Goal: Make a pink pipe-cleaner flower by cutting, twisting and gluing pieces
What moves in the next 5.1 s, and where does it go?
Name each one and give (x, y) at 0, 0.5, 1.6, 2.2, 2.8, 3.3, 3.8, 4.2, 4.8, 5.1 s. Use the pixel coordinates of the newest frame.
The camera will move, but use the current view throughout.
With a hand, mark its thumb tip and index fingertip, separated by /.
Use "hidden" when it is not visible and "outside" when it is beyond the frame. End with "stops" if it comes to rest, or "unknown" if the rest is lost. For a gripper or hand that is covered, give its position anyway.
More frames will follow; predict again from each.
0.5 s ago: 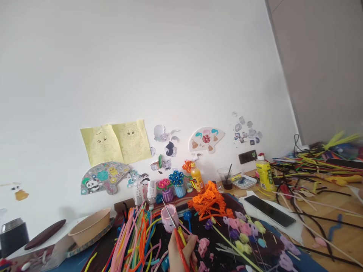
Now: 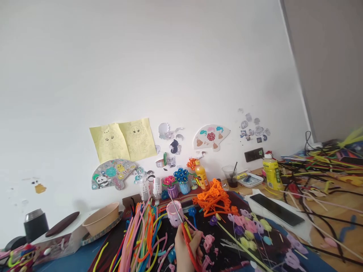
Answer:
red and yellow handled scissors: (185, 228) (172, 222) (170, 224) (172, 219) (171, 220) (195, 226) (196, 228) stops
pink pipe-cleaner flower: (209, 243) (209, 243) (193, 225) (191, 234) (191, 228) (203, 215) stops
left hand: (202, 229)/(192, 235) (191, 217)/(185, 227) (187, 217)/(181, 225) (189, 218)/(182, 225) (181, 216)/(180, 226) (200, 233)/(192, 236) (201, 238)/(190, 242) (201, 238)/(190, 244) (198, 241)/(192, 243) (198, 242)/(191, 246)

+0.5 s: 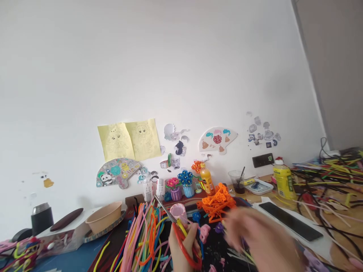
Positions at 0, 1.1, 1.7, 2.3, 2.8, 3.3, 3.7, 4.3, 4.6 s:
red and yellow handled scissors: (176, 225) (174, 227) (176, 222) (175, 223) (200, 231) (201, 234) stops
pink pipe-cleaner flower: (205, 233) (202, 230) (201, 239) (201, 232) (212, 219) (213, 221) stops
left hand: (197, 222)/(189, 231) (193, 221)/(186, 229) (194, 222)/(187, 229) (186, 219)/(184, 230) (205, 239)/(196, 242) (207, 245)/(195, 248) (207, 244)/(195, 250) (203, 247)/(197, 250) (204, 249)/(196, 253)
right hand: (213, 219)/(208, 211) (201, 234)/(194, 229) (203, 244)/(193, 238) (201, 235)/(199, 223) (206, 223)/(210, 212) (208, 222)/(211, 213) (207, 223)/(212, 214) (209, 220)/(212, 211) (210, 219)/(213, 212)

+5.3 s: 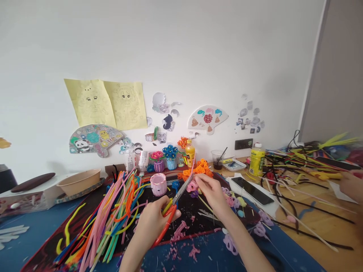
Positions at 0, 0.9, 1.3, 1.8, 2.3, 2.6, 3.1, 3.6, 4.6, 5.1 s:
red and yellow handled scissors: (173, 202) (177, 203) (178, 204) stops
pink pipe-cleaner flower: (193, 187) (193, 190) (192, 190) (192, 191) (190, 192) (188, 193) (188, 194) (189, 197) stops
left hand: (174, 212)/(164, 216) (178, 211)/(170, 215) (178, 212)/(172, 217) (182, 211)/(176, 217) (182, 211)/(175, 215) (181, 211)/(174, 212) (180, 212)/(172, 212) (180, 213)/(175, 217) (182, 210)/(176, 212) (182, 211)/(178, 215)
right hand: (195, 179)/(191, 181) (191, 182)/(191, 185) (192, 183)/(191, 185) (192, 183)/(191, 185) (189, 186)/(190, 189) (188, 188)/(188, 191) (189, 190)/(188, 193) (191, 187)/(192, 191) stops

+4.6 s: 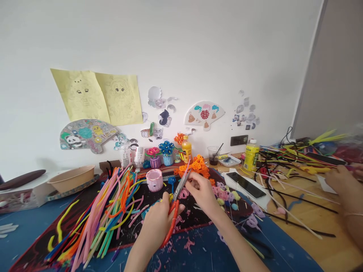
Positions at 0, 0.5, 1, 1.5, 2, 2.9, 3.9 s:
pink pipe-cleaner flower: (184, 193) (184, 194) (183, 196) (184, 197) (184, 195) (186, 199) (187, 201)
left hand: (177, 205)/(172, 207) (177, 206)/(173, 210) (178, 205)/(172, 211) (177, 207)/(172, 212) (177, 207)/(172, 212) (179, 207)/(173, 214) (182, 207)/(177, 213)

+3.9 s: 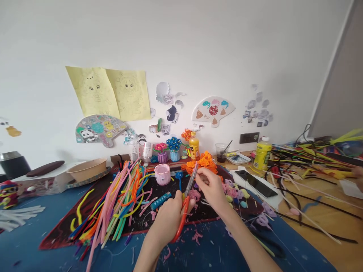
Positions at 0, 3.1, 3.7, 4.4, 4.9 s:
right hand: (195, 176)/(196, 181) outside outside outside outside

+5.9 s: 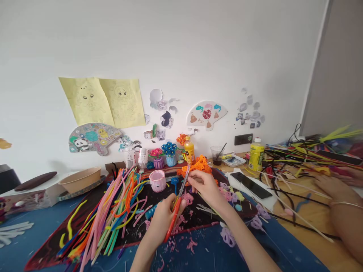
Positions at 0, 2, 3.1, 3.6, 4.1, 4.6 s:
red and yellow handled scissors: (179, 196) (175, 192) (158, 190) (160, 189) (165, 194) (170, 196)
pink pipe-cleaner flower: (187, 199) (185, 202) (176, 211) (178, 216) (178, 226) (178, 221)
left hand: (185, 200)/(175, 211) (185, 197)/(173, 202) (176, 192)/(165, 193) (180, 195)/(168, 196) (186, 207)/(173, 201) (182, 202)/(169, 202)
right hand: (188, 178)/(188, 181) (189, 182)/(191, 185) (185, 191)/(182, 194) (182, 196)/(183, 198) (180, 203)/(185, 211) (180, 200)/(186, 207)

